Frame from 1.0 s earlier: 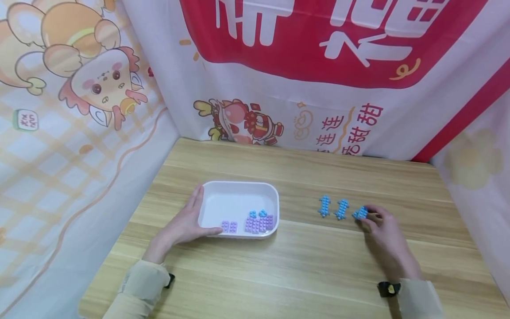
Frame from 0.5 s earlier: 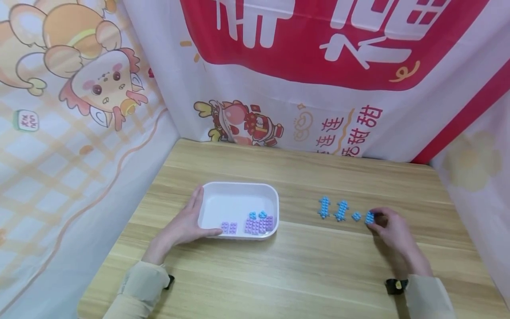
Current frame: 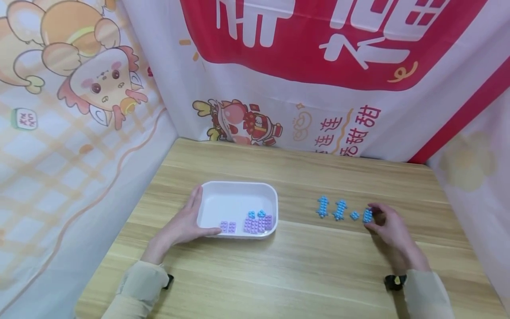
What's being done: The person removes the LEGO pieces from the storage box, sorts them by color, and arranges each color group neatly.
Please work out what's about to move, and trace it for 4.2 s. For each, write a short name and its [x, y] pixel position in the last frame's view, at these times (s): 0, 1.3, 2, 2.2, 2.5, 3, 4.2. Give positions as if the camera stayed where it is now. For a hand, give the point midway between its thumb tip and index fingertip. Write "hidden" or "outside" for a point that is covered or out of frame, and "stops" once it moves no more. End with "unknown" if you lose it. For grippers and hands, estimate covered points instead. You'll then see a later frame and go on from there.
right hand: [362, 215] [271, 202] [250, 209] [246, 213] [242, 217] [243, 216] [246, 212]

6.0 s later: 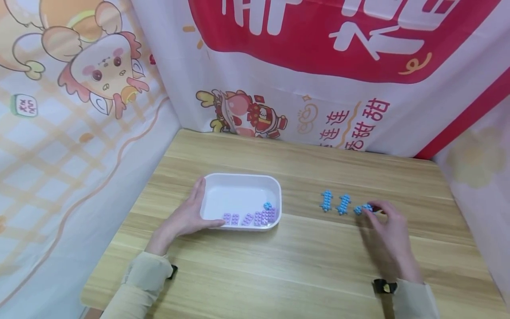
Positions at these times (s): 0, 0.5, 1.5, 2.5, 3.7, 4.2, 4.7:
small blue square LEGO brick: [367, 207] [385, 217] hidden [381, 218] stops
right hand: [361, 207] [377, 216] [367, 199] [287, 193] [262, 206] [260, 208] [257, 202]

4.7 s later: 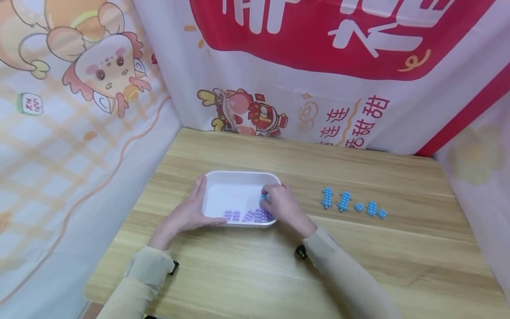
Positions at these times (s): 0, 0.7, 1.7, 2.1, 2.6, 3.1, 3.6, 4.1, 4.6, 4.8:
small blue square LEGO brick: [265, 196] [303, 193] [384, 213] [393, 219] stops
right hand: [258, 200] [297, 193] [379, 212] [387, 219] [388, 221] [373, 201] [284, 200] [244, 209] [226, 215] [225, 216]

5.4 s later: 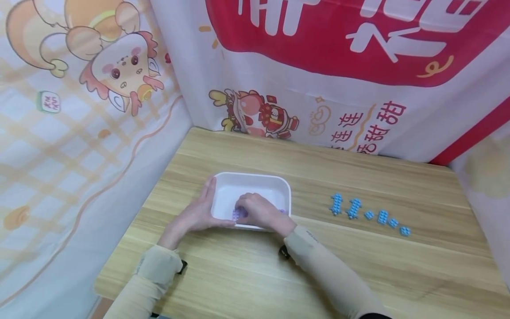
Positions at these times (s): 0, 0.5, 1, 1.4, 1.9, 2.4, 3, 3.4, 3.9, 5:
purple LEGO brick: [237, 214] [246, 209] [275, 211] [305, 220] [327, 231] [330, 235] stops
right hand: [232, 217] [241, 210] [271, 213] [300, 222] [323, 230] [326, 235] [309, 216] [281, 211] [254, 210] [242, 217]

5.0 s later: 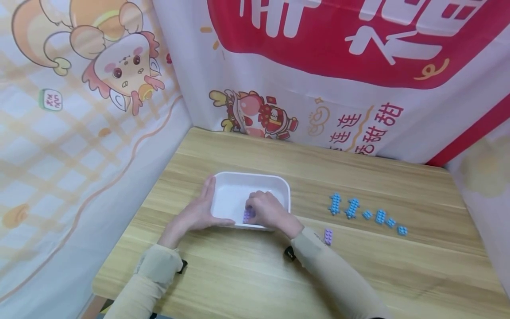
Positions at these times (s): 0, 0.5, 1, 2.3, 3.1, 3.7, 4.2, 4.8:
purple LEGO brick: [248, 214] [247, 210] [259, 210] [328, 231] [338, 241] stops
right hand: [242, 216] [242, 211] [253, 212] [323, 229] [333, 241] [321, 224] [287, 215] [262, 213]

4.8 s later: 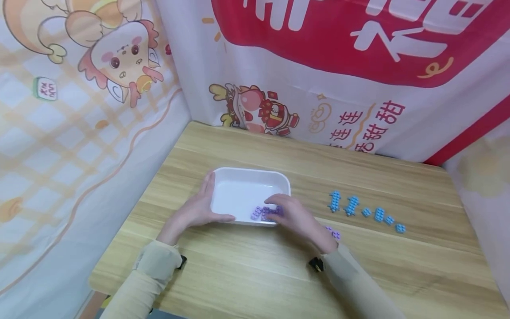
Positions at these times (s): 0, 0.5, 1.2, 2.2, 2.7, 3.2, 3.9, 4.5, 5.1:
purple LEGO brick: [257, 214] [258, 211] [254, 205] [258, 207] [290, 208] [326, 222] [349, 237] stops
right hand: [262, 210] [251, 216] [250, 206] [254, 208] [285, 210] [321, 223] [345, 239] [344, 241] [329, 224]

